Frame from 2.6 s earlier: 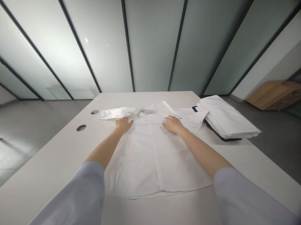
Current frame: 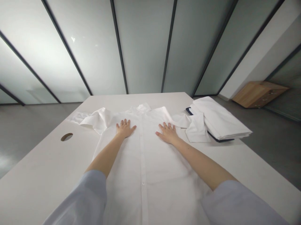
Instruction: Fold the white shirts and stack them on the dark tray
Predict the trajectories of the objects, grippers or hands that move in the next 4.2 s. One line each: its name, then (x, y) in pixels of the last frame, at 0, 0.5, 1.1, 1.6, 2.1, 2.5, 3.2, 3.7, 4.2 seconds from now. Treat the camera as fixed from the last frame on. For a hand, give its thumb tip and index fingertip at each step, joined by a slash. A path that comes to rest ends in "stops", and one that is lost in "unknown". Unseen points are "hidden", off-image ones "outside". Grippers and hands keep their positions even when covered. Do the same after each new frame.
white long-sleeved button-up shirt: (143, 156) (146, 152) (145, 150) (145, 151) (145, 151) (145, 151) (145, 150) (143, 154) (146, 149)
left hand: (135, 126)/(129, 121) (134, 132)/(128, 127) (133, 130)/(129, 128) (129, 132)/(128, 130) (126, 130)/(127, 130) (127, 131)/(128, 130) (128, 131)/(128, 130) (127, 130)/(128, 130) (135, 133)/(134, 134)
right hand: (156, 132)/(159, 125) (160, 127)/(160, 123) (158, 131)/(159, 126) (160, 132)/(160, 127) (160, 132)/(160, 127) (160, 132)/(160, 127) (193, 127)/(192, 127) (169, 103)/(166, 107) (166, 134)/(163, 130)

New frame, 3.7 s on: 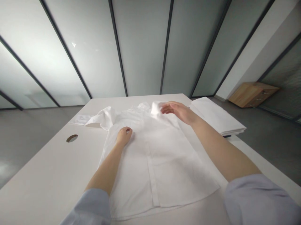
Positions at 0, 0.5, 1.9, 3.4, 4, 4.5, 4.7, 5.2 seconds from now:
left hand: (130, 130)/(131, 130) (138, 133)/(137, 134) (125, 153)/(126, 143) (132, 139)/(129, 131) (130, 138)/(129, 134) (129, 139)/(127, 133) (131, 140)/(129, 134) (133, 135)/(129, 132)
right hand: (170, 102)/(167, 107) (167, 133)/(165, 129) (166, 133)/(164, 130) (163, 133)/(164, 127) (165, 115)/(168, 115) (166, 111)/(167, 111) (163, 111)/(165, 110) (162, 135)/(163, 129)

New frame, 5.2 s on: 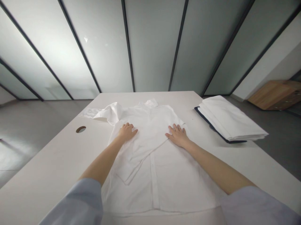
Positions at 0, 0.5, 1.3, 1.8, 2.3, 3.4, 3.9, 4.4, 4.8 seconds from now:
left hand: (136, 131)/(133, 128) (134, 130)/(133, 125) (120, 123)/(119, 122) (105, 115)/(104, 112) (147, 135)/(148, 134) (145, 130)/(145, 132) (140, 131)/(141, 122) (131, 125)/(133, 124) (120, 125)/(121, 122)

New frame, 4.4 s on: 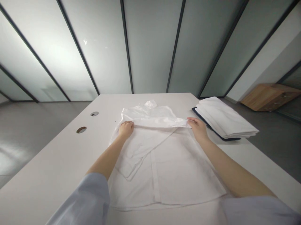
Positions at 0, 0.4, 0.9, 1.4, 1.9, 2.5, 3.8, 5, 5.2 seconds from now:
white long-sleeved button-up shirt: (153, 146) (153, 146) (152, 147) (152, 149) (153, 152) (154, 160) (155, 163) stops
left hand: (132, 125)/(134, 124) (121, 125)/(122, 122) (119, 122)/(118, 123) (130, 121)/(127, 116) (134, 125)/(129, 120) (138, 126)/(135, 120) (142, 125)/(137, 120) stops
right hand: (187, 122)/(186, 119) (188, 133)/(186, 134) (176, 136)/(174, 134) (170, 127)/(169, 123) (168, 130)/(169, 126) (165, 124)/(166, 119) (177, 119)/(177, 120) (178, 116)/(177, 117) (178, 116)/(179, 115)

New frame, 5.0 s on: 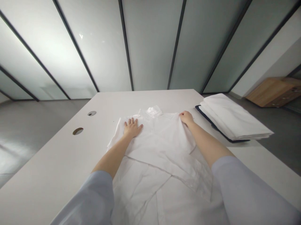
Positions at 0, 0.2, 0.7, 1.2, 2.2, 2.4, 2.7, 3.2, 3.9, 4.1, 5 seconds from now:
white long-sleeved button-up shirt: (156, 162) (155, 163) (156, 162) (155, 162) (153, 160) (153, 160) (153, 159) (154, 153) (152, 136) (151, 132) (150, 128)
left hand: (142, 125)/(136, 120) (142, 125)/(136, 120) (142, 126)/(136, 120) (139, 118)/(138, 115) (144, 122)/(140, 116) (144, 123)/(137, 117) (146, 129)/(140, 121) (150, 128)/(144, 121) (145, 132)/(140, 125) (145, 130)/(139, 123) (141, 137)/(140, 130)
right hand: (180, 115)/(179, 116) (181, 114)/(181, 114) (171, 120)/(174, 116) (164, 116)/(161, 112) (156, 121)/(159, 115) unknown

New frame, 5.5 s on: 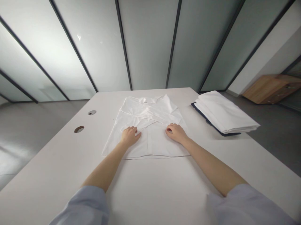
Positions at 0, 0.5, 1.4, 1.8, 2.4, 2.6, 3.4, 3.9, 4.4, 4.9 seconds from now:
white long-sleeved button-up shirt: (149, 125) (148, 118) (147, 118) (147, 117) (147, 112) (148, 115) (154, 124) (151, 128) stops
left hand: (140, 133)/(137, 133) (142, 135)/(139, 128) (149, 146)/(150, 139) (144, 142)/(149, 140) (126, 136)/(131, 134) (117, 138)/(123, 134) (112, 109)/(111, 111) (138, 122)/(133, 118) (135, 124)/(132, 120) (155, 134)/(150, 128)
right hand: (166, 130)/(167, 131) (162, 132)/(163, 126) (156, 146)/(155, 140) (160, 141)/(157, 140) (180, 130)/(173, 128) (188, 135)/(178, 131) (197, 99)/(195, 102) (165, 121)/(167, 116) (169, 124)/(170, 120) (159, 128)/(157, 126)

